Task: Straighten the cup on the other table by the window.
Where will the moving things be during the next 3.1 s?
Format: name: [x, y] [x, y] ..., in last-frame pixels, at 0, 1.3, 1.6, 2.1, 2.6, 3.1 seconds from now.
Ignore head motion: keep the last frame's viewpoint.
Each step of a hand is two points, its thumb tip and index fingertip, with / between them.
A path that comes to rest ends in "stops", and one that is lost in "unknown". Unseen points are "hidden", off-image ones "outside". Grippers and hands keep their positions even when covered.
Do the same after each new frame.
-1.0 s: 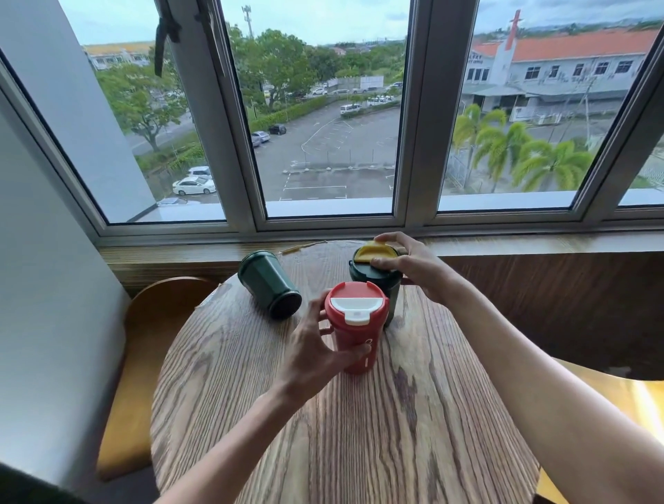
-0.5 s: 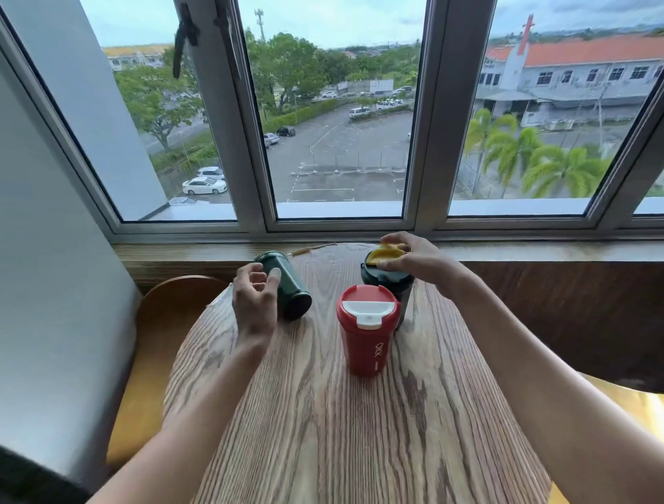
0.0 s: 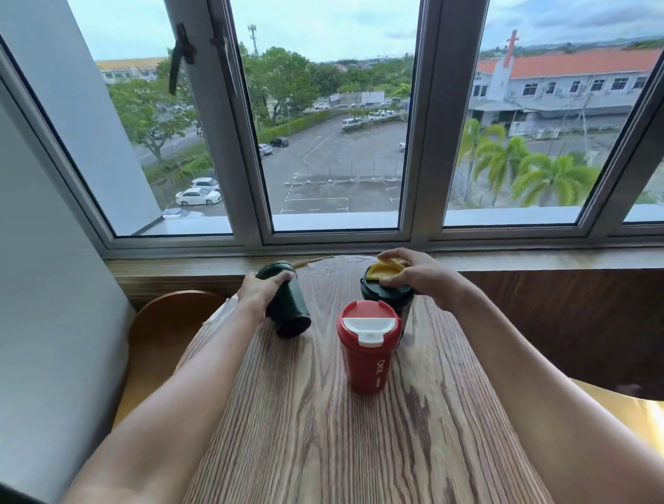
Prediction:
dark green tumbler with yellow lid: [285, 300] [314, 310] [314, 308] [326, 307] [331, 304] [332, 304]
left hand: [296, 271]/[265, 277] [323, 284]/[330, 251] [311, 299]/[347, 276] [332, 285]/[337, 270] [338, 281]/[340, 265] [337, 259]/[338, 256]
right hand: [382, 284]/[377, 260] [382, 284]/[377, 259] [383, 285]/[377, 260] [381, 283]/[375, 259] [380, 282]/[373, 258] [392, 265]/[388, 259]

